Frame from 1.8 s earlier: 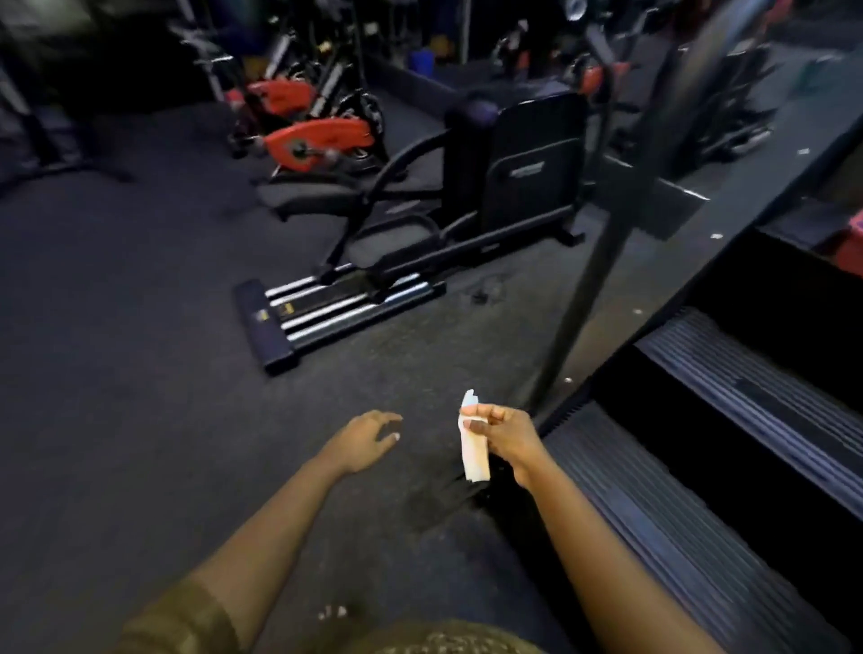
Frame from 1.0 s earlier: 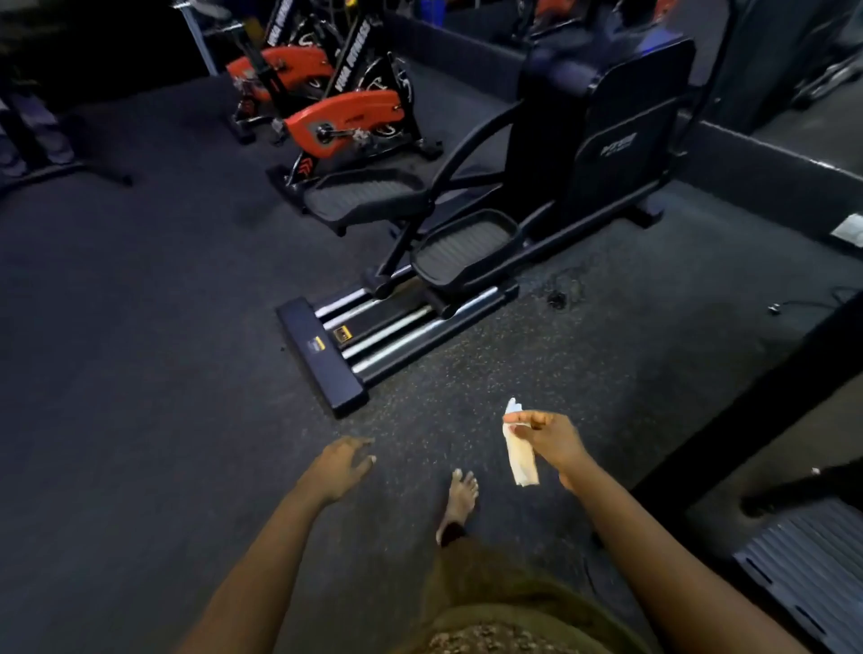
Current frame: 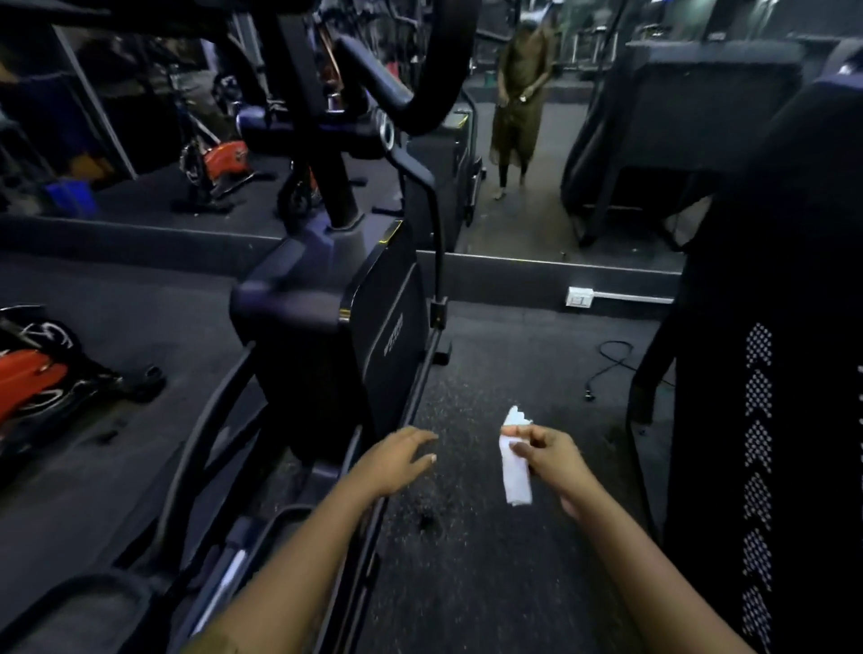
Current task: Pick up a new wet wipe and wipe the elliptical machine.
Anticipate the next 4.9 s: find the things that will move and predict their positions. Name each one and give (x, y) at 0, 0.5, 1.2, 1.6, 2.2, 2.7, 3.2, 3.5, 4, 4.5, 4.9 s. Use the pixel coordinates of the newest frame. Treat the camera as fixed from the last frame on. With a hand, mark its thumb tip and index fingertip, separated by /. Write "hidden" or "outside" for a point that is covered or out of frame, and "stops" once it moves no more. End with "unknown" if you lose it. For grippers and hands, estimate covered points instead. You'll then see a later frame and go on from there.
white wet wipe: (515, 457) (428, 333) (411, 321) (403, 326) (399, 346) (409, 344) (389, 314) (397, 332) (401, 329) (407, 309) (424, 298)
left hand: (438, 448)/(439, 426) (417, 305)/(431, 320) (389, 300)/(388, 300) (386, 310)/(377, 301) (388, 319)/(391, 318) (385, 323)/(385, 321) (372, 310)/(389, 312) (384, 316)/(392, 317) (401, 329)/(390, 292) (395, 306)/(394, 291) (384, 286)/(389, 275)
right hand: (510, 444)/(497, 430) (428, 322)/(432, 313) (413, 309)/(408, 309) (401, 309)/(400, 308) (400, 317)/(397, 319) (424, 310)/(424, 311) (390, 324)/(386, 308) (401, 317)/(404, 294) (409, 324)/(412, 314) (407, 301)/(402, 292) (423, 295)/(418, 284)

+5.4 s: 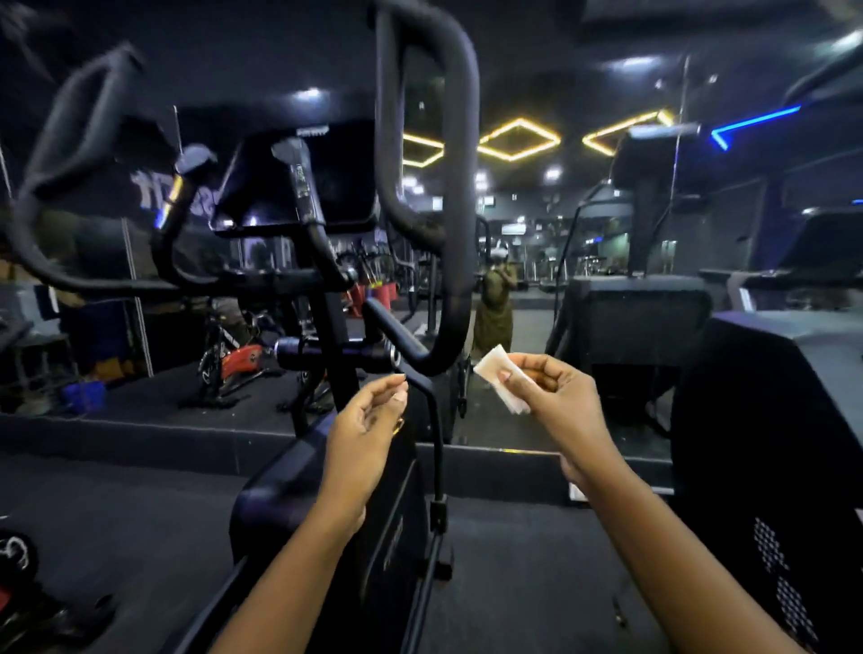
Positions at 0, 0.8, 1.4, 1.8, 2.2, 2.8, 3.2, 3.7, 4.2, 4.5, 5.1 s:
white wet wipe: (502, 378) (477, 123) (401, 26) (391, 88) (397, 162) (384, 85) (382, 42) (392, 170) (388, 170) (420, 224) (378, 189)
left hand: (404, 389)/(411, 371) (381, 135)/(350, 111) (365, 92)/(388, 82) (361, 107)/(384, 85) (363, 117)/(377, 102) (360, 120)/(376, 104) (358, 124)/(375, 105) (352, 142)/(370, 121) (352, 146)/(373, 124) (348, 145)/(370, 125) (345, 151)/(376, 128)
right hand: (504, 371)/(504, 358) (477, 112)/(470, 94) (409, 28)/(395, 17) (401, 109)/(384, 93) (407, 160)/(394, 149) (401, 111)/(383, 97) (388, 43)/(374, 43) (417, 193)/(390, 183) (408, 193)/(388, 184) (443, 229)/(421, 232) (391, 210)/(387, 211)

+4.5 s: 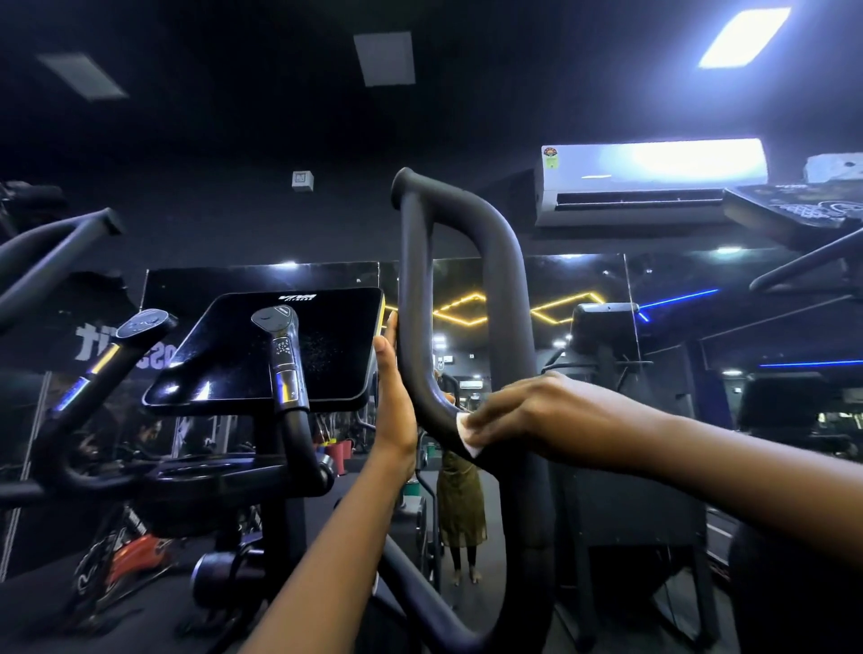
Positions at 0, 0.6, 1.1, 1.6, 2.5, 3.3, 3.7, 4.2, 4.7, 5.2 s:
white wet wipe: (468, 433) (405, 383) (468, 376) (485, 426) (405, 173) (497, 222) (473, 221) (444, 205) (493, 277) (501, 221)
left hand: (375, 328)/(397, 305) (370, 336)/(403, 307) (392, 332)/(412, 308) (418, 334)/(393, 312) (440, 264)/(399, 225) (439, 268)/(401, 226) (441, 268)/(401, 224) (442, 268)/(402, 225) (446, 276)/(405, 227) (446, 295)/(411, 243)
right hand: (502, 442)/(470, 445) (423, 412)/(416, 412) (488, 384)/(457, 380) (499, 433)/(489, 444) (421, 172)/(397, 171) (501, 228)/(489, 209) (499, 235)/(477, 239) (461, 207)/(454, 211) (525, 294)/(495, 283) (527, 237)/(506, 216)

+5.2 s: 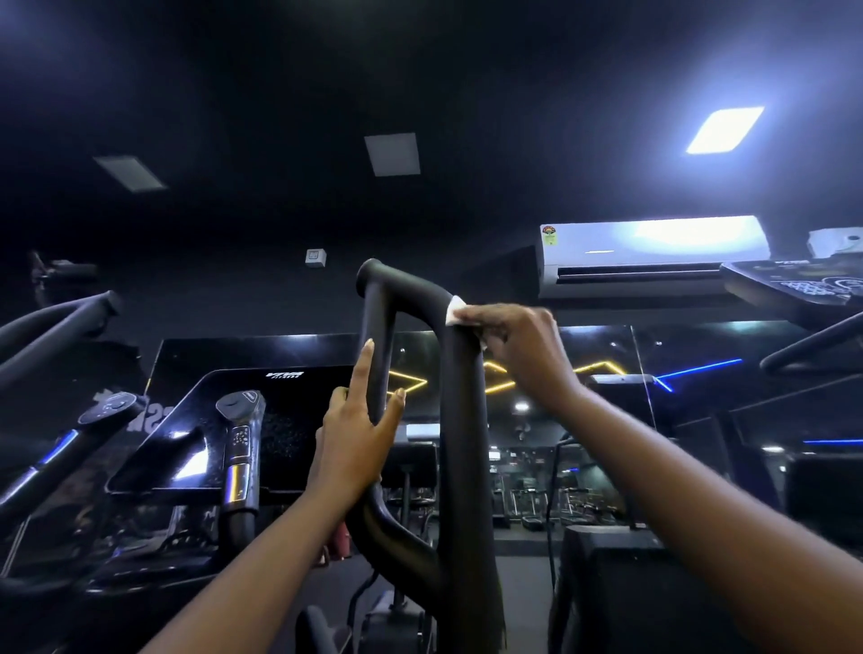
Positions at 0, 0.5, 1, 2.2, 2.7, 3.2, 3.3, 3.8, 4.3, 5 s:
white wet wipe: (458, 313) (468, 461) (467, 479) outside (482, 622) (480, 537) (476, 534) outside (252, 592) (284, 398)
left hand: (400, 389)/(366, 335) (401, 447)/(364, 384) (397, 522)/(347, 507) (444, 646)/(394, 563) unknown
right hand: (486, 329)/(463, 307) (484, 500)/(483, 459) (497, 523)/(482, 483) outside unknown

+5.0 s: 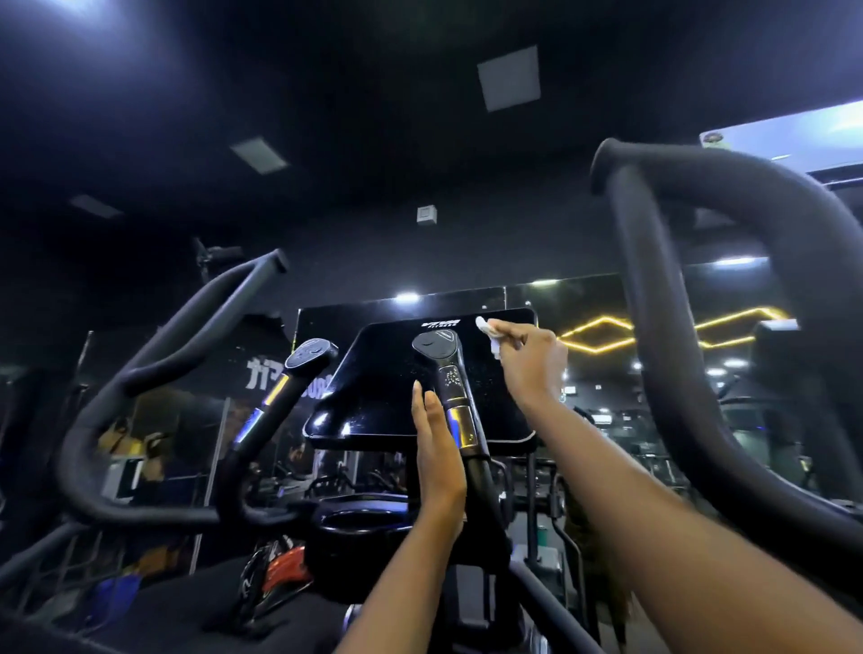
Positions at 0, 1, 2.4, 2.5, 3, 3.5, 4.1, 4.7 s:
white wet wipe: (489, 334) (482, 430) (454, 427) (462, 437) (404, 329) (413, 341) (410, 355) (466, 344)
left hand: (434, 388)/(416, 372) (428, 393)/(435, 366) (418, 400)/(419, 376) (419, 399)/(419, 377) (446, 395)/(430, 379) (444, 397)/(428, 379) (442, 399)/(434, 378) (439, 402)/(429, 379)
right hand: (509, 337)/(497, 319) (503, 436)/(486, 415) (472, 451)/(450, 441) (485, 447)/(464, 436) (425, 325)/(404, 325) (435, 340)/(415, 336) (420, 352)/(405, 350) (479, 358)/(462, 336)

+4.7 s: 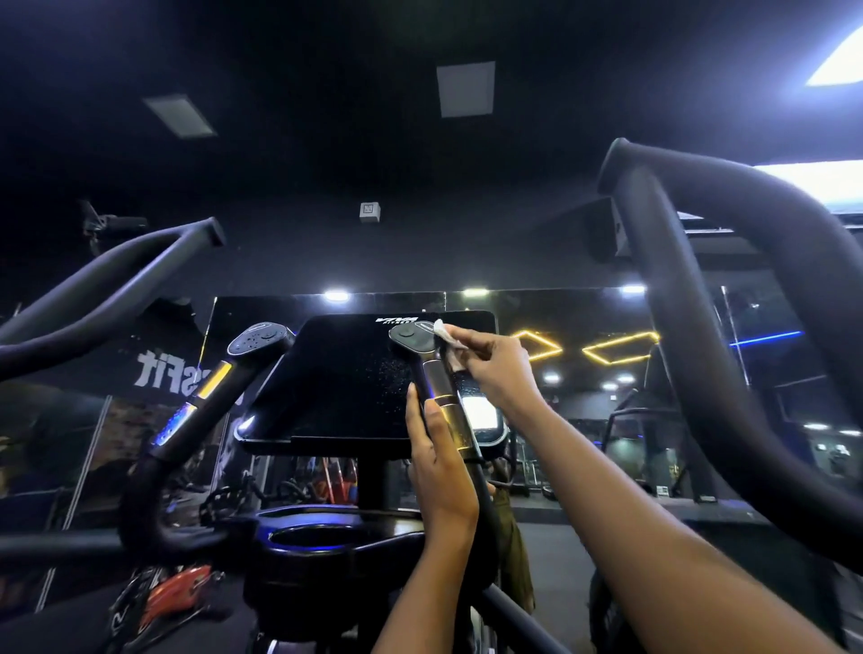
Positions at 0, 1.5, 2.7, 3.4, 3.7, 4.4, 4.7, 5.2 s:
white wet wipe: (449, 340) (437, 373) (472, 362) (465, 390) (395, 336) (458, 427) (456, 401) (491, 463)
left hand: (429, 401)/(411, 376) (440, 395)/(425, 375) (439, 392)/(419, 373) (435, 404)/(416, 382) (448, 403)/(418, 377) (430, 408)/(414, 382) (436, 407)/(414, 382) (437, 418)/(416, 393)
right hand: (463, 355)/(445, 330) (453, 387)/(436, 369) (490, 373)/(474, 350) (492, 381)/(465, 365) (413, 342)/(395, 330) (491, 448)/(468, 421) (479, 416)/(462, 386) (512, 481)/(490, 445)

